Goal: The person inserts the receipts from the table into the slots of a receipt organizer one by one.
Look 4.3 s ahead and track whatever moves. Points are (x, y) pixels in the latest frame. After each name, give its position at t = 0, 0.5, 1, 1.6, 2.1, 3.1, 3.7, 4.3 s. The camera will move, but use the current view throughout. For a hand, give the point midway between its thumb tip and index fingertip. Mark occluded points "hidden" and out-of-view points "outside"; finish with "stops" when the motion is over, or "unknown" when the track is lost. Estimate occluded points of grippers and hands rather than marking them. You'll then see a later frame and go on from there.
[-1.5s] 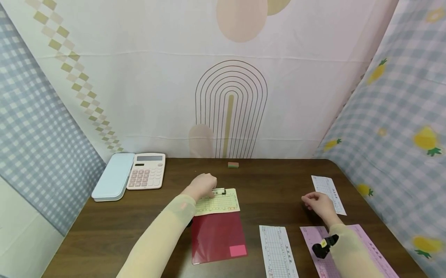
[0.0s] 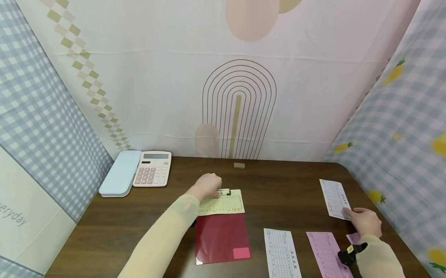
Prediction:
white paper receipt: (336, 199) (337, 199) (335, 200) (327, 190) (311, 188) (280, 198) (267, 205) (274, 204)
right hand: (350, 208) (347, 213) (347, 211) (345, 204) (331, 200) (301, 203) (288, 207) (294, 206)

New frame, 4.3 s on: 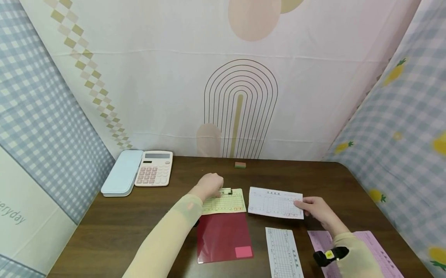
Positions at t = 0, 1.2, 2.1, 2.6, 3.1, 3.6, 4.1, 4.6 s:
white paper receipt: (276, 203) (240, 212) (225, 208) (224, 207) (225, 206) stops
right hand: (296, 205) (259, 208) (243, 204) (242, 204) (242, 202) (241, 199) stops

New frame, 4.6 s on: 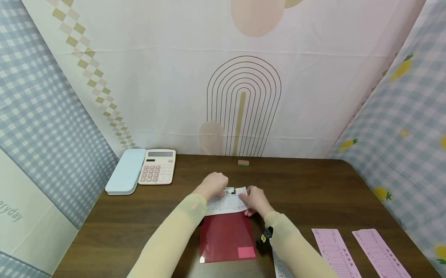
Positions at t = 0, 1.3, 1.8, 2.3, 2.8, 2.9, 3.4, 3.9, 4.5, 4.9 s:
white paper receipt: (280, 266) (280, 266) (280, 266) (280, 266) (289, 261) (289, 261) (285, 255) (275, 238) (277, 233) (267, 227)
right hand: (244, 196) (266, 201) (278, 212) (291, 228) (295, 234) (295, 235) (294, 231) (290, 217) (284, 214) (275, 206)

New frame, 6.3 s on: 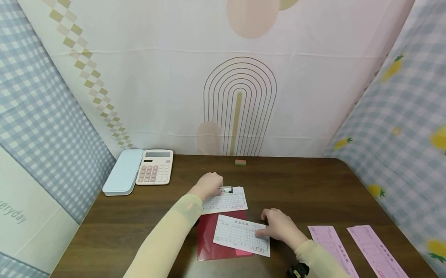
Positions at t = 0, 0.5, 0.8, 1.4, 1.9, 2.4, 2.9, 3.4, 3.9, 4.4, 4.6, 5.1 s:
white paper receipt: (242, 236) (243, 232) (238, 231) (236, 220) (230, 212) (224, 213) (224, 207) (224, 204) stops
right hand: (260, 227) (261, 227) (260, 221) (257, 212) (251, 207) (244, 210) (244, 202) (242, 200) (243, 197) stops

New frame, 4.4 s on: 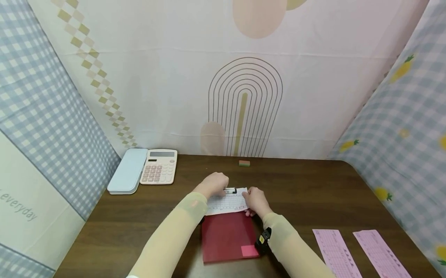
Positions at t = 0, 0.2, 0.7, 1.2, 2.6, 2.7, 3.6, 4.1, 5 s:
right hand: (246, 195) (246, 195) (247, 195) (251, 194) (289, 208) (293, 211) (326, 227) (334, 232) (334, 230)

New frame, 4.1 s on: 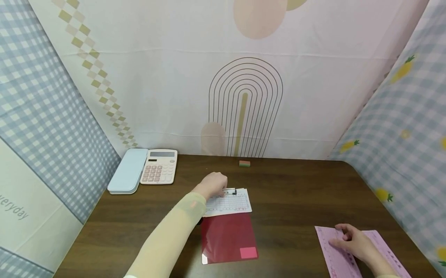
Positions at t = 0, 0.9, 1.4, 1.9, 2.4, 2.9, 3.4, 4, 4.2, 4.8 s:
pink paper receipt: (337, 253) (335, 253) (334, 253) (327, 246) (319, 239) (311, 233) (309, 224) (298, 216) (294, 218) (273, 213)

